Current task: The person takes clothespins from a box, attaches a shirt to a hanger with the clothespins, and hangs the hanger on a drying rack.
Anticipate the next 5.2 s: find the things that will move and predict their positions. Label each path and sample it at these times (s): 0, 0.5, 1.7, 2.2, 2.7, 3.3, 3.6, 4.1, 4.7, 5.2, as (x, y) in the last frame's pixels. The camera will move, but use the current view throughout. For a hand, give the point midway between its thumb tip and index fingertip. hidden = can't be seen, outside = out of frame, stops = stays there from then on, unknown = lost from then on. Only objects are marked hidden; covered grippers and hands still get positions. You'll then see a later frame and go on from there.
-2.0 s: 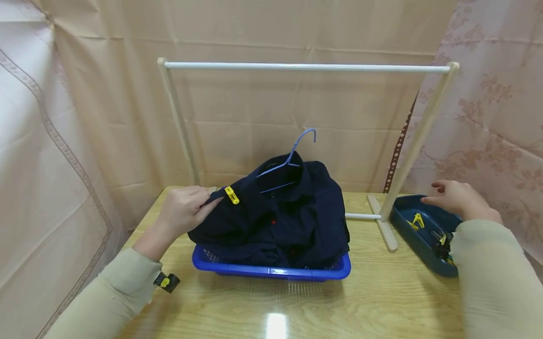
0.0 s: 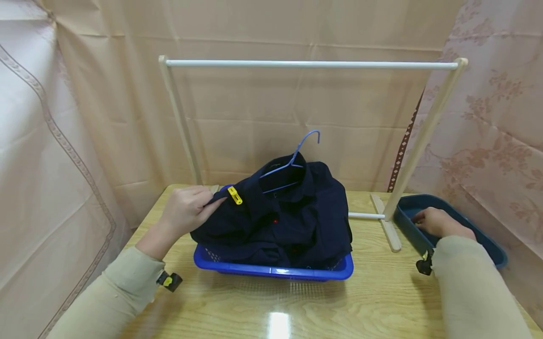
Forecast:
blue wire hanger: (291, 165) (291, 165) (291, 165) (291, 165) (291, 165) (291, 165) (290, 164) (290, 163) (289, 161) (289, 153)
red clothespin: hidden hidden hidden hidden (438, 240) (434, 234) (438, 221) (443, 209) (444, 190) (444, 181)
right hand: (415, 225) (414, 227) (424, 233) (418, 230) (422, 228) (434, 229) (435, 225) (441, 214) (441, 191) (440, 183)

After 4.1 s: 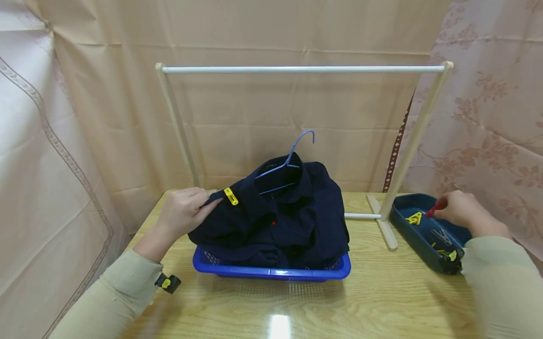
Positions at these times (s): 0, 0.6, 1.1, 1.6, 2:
dark navy shirt with red buttons: (276, 218) (276, 216) (278, 213) (280, 206) (280, 208)
blue wire hanger: (286, 165) (285, 163) (284, 155) (281, 144) (283, 147)
yellow clothespin: (231, 196) (229, 195) (224, 192) (215, 187) (217, 189)
red clothespin: (437, 207) (436, 188) (436, 180) (434, 172) (433, 163)
left hand: (210, 206) (208, 206) (204, 204) (197, 201) (198, 202)
right hand: (434, 212) (433, 189) (433, 181) (435, 171) (435, 164)

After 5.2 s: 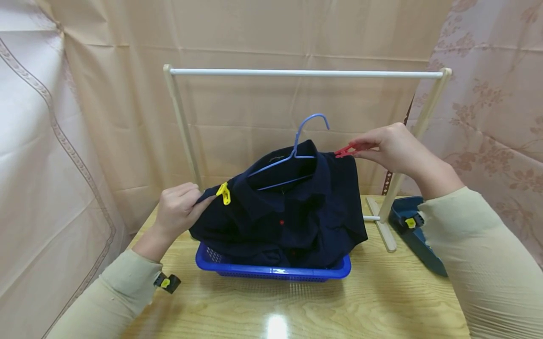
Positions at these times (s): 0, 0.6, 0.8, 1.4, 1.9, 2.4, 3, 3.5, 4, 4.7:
blue wire hanger: (294, 157) (295, 160) (295, 160) (296, 161) (295, 160) (295, 159) (300, 160) (301, 163) (299, 160) (278, 140)
yellow clothespin: (224, 193) (225, 195) (225, 195) (225, 195) (226, 193) (228, 192) (231, 194) (231, 197) (229, 195) (215, 185)
red clothespin: (345, 152) (341, 157) (340, 158) (339, 160) (340, 159) (341, 157) (345, 157) (343, 158) (341, 157) (320, 134)
left hand: (205, 204) (206, 205) (206, 205) (207, 205) (208, 202) (215, 195) (214, 199) (212, 204) (210, 203) (196, 197)
right hand: (353, 152) (348, 156) (345, 158) (342, 160) unknown

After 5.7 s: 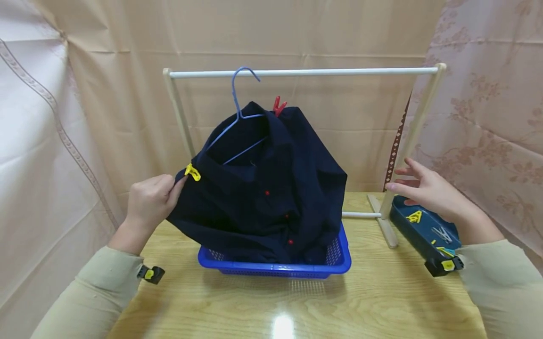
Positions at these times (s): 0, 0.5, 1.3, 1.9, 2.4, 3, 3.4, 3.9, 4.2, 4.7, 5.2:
dark navy shirt with red buttons: hidden (258, 191) (256, 193) (255, 195) (248, 198) (241, 200) stops
red clothespin: hidden (269, 107) (267, 114) (269, 119) stops
blue plastic basket: (275, 250) (275, 250) (275, 250) (275, 250) (262, 252) (244, 257) stops

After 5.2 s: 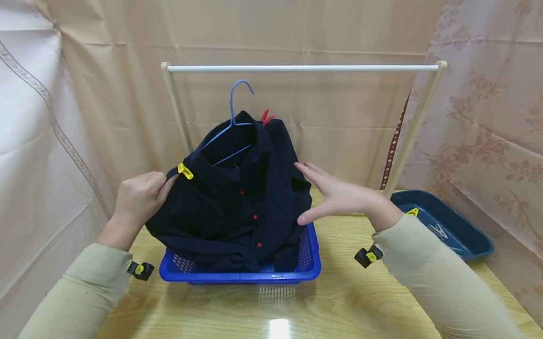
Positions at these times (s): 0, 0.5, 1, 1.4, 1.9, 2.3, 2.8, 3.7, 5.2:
blue wire hanger: (233, 124) (234, 125) (234, 125) (233, 126) (234, 126) (234, 127) (235, 128) (237, 129) (241, 135)
red clothespin: (266, 118) (267, 118) (267, 119) (267, 119) (268, 119) (267, 120) (268, 121) (269, 123) (271, 130)
right hand: (299, 189) (275, 204) unknown

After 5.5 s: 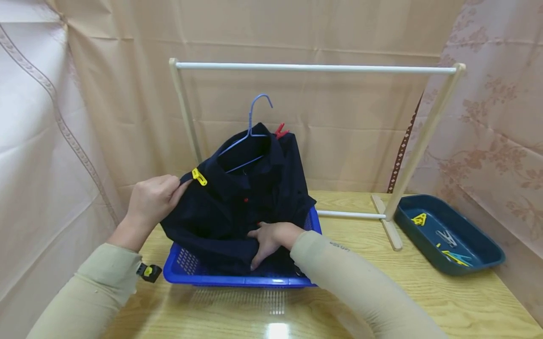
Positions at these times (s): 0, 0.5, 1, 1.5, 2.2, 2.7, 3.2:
dark navy shirt with red buttons: (244, 204) (244, 205) (244, 206) (244, 206) (243, 202) (242, 195) (243, 186)
blue wire hanger: (249, 136) (250, 136) (249, 137) (249, 138) (246, 134) (245, 129) (244, 122)
red clothespin: (281, 131) (281, 131) (280, 132) (280, 133) (278, 129) (277, 123) (278, 115)
right hand: (249, 250) (257, 249) (262, 245) (263, 238) (261, 227) (265, 213) (274, 199)

